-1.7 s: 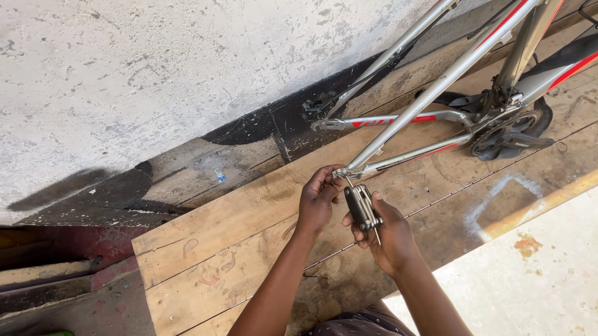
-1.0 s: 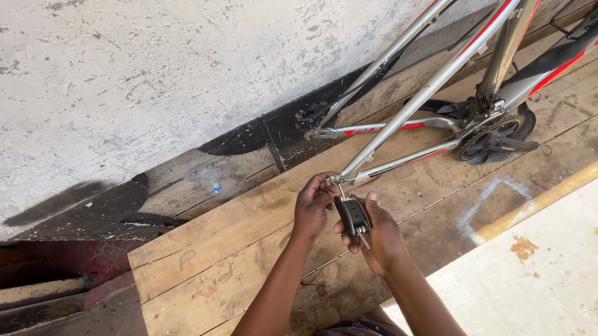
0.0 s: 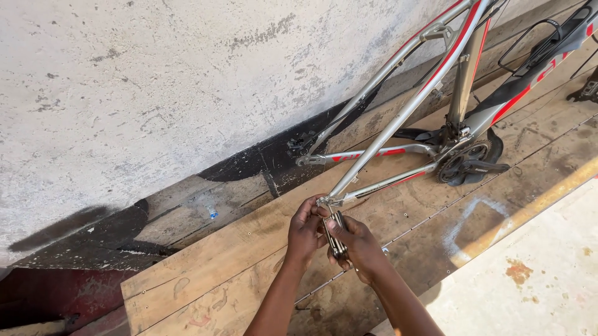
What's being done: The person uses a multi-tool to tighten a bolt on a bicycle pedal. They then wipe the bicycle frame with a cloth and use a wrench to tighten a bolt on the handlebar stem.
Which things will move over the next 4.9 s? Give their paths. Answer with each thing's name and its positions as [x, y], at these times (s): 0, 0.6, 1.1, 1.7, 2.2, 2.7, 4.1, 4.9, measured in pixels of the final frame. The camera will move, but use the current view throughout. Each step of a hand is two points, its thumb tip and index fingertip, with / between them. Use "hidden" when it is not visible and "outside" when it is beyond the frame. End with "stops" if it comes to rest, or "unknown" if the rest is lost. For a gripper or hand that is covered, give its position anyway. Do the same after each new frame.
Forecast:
folding multi-tool: [335, 233] [340, 235] [365, 274] [461, 288] [568, 207] [584, 193] [586, 149] [525, 139]
dark grey cloth strip: [491, 149] [491, 149] [491, 149] [491, 149] [491, 149] [491, 149] [487, 76] [463, 88]
left hand: [319, 219]/[325, 199] [321, 221]/[325, 198] [328, 204]/[325, 201] [301, 198]/[307, 197] [383, 234]/[389, 241] [550, 128]/[535, 120] outside [498, 18]/[490, 13]
right hand: [327, 224]/[327, 231] [332, 223]/[340, 225] [361, 257]/[359, 268] [460, 263]/[446, 274] [565, 205]/[536, 191] [565, 187]/[550, 190] [572, 150]/[552, 154] [512, 147]/[502, 140]

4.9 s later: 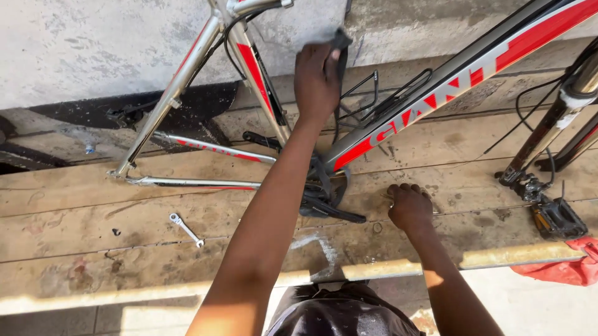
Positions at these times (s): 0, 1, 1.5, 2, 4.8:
folding multi-tool: [404, 203] [407, 221] stops
silver and red bicycle frame: [416, 110] [416, 110] [402, 123] [424, 118] [408, 108]
dark grey cloth strip: [332, 121] [349, 179] [337, 148] [425, 160] outside
left hand: [330, 54]/[336, 44] [248, 147]/[237, 137] [273, 88]/[284, 107] [268, 84]/[280, 110] [423, 173]/[419, 168]
right hand: [390, 205]/[389, 194] [357, 193]/[357, 204] [340, 208]/[333, 181] [437, 181]/[443, 184] outside

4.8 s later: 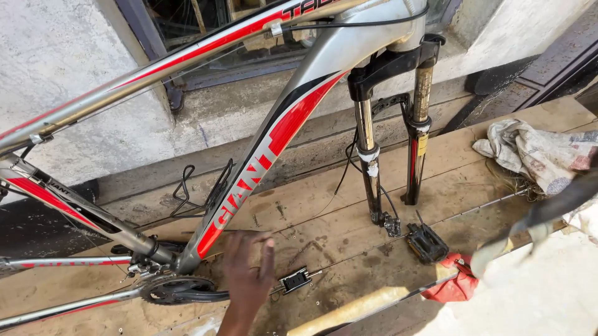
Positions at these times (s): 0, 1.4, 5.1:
silver and red bicycle frame: [245, 182] [249, 184] [211, 199]
dark grey cloth strip: [542, 217] [484, 198] [484, 198]
left hand: [271, 240]/[269, 235] [180, 98]/[148, 71] [231, 272]/[262, 239]
right hand: [541, 177]/[564, 147] [304, 203]/[297, 205] [290, 177]/[256, 127]

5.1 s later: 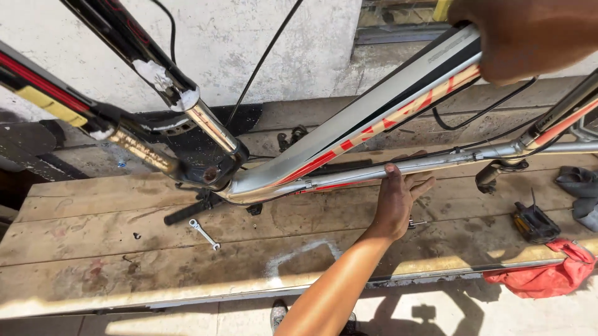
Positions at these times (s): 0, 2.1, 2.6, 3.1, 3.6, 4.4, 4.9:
silver and red bicycle frame: [374, 117] [334, 161] [330, 180] [384, 181] hidden hidden hidden
left hand: [388, 168]/[400, 160] outside outside unknown
right hand: [519, 56]/[488, 29] [500, 143]/[491, 110] [486, 144]/[474, 114] [483, 138]/[483, 131] [504, 160]/outside outside/[276, 334] [184, 307]/[191, 306]

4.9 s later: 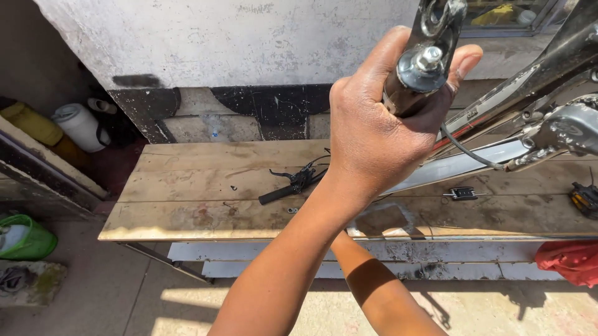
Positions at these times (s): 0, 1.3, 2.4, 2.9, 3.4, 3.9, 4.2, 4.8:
silver and red bicycle frame: [472, 161] [544, 178] [573, 273] [460, 192] [398, 128] [398, 122] [403, 128] [398, 128]
silver ratchet wrench: [293, 210] hidden outside [472, 313] [406, 251] [410, 180] [384, 224] [286, 189]
left hand: [472, 65]/[421, 86] [464, 117]/[433, 135] [434, 256]/[386, 259] [391, 222]/[382, 210] [343, 172]/[346, 176] [352, 111]/[342, 105] [345, 117]/[341, 108] [345, 131]/[345, 122]
right hand: [305, 232]/[310, 232] [535, 212]/[537, 219] outside/[522, 332] [429, 282]/[481, 285] [394, 247]/[441, 259] [392, 172]/[438, 161] [387, 238]/[396, 246] [297, 176]/[286, 179]

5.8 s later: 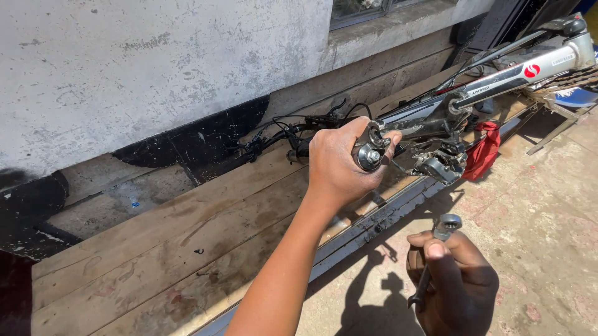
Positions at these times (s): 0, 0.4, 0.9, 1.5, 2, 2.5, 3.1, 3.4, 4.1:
silver and red bicycle frame: [439, 105] [440, 107] [438, 105] [437, 109] [444, 108] [420, 120] [417, 118] [421, 114] [413, 103]
silver ratchet wrench: [432, 261] [411, 240] [352, 206] [351, 204] [372, 197] [391, 218] [387, 219] [383, 215] [362, 198]
left hand: [398, 139]/[361, 154] [397, 142]/[364, 157] [392, 137]/[358, 159] [385, 158]/[360, 162] [388, 155]/[357, 160] [408, 186]/[391, 174] [408, 189]/[386, 176] [397, 192]/[390, 171] [367, 169]/[353, 169]
right hand: [431, 243]/[413, 242] [396, 314]/[389, 267] [335, 239]/[342, 229] [339, 219]/[341, 214] [362, 207]/[331, 192] [374, 224]/[352, 227] [366, 225]/[349, 232] [361, 225]/[354, 240] [341, 221]/[352, 236]

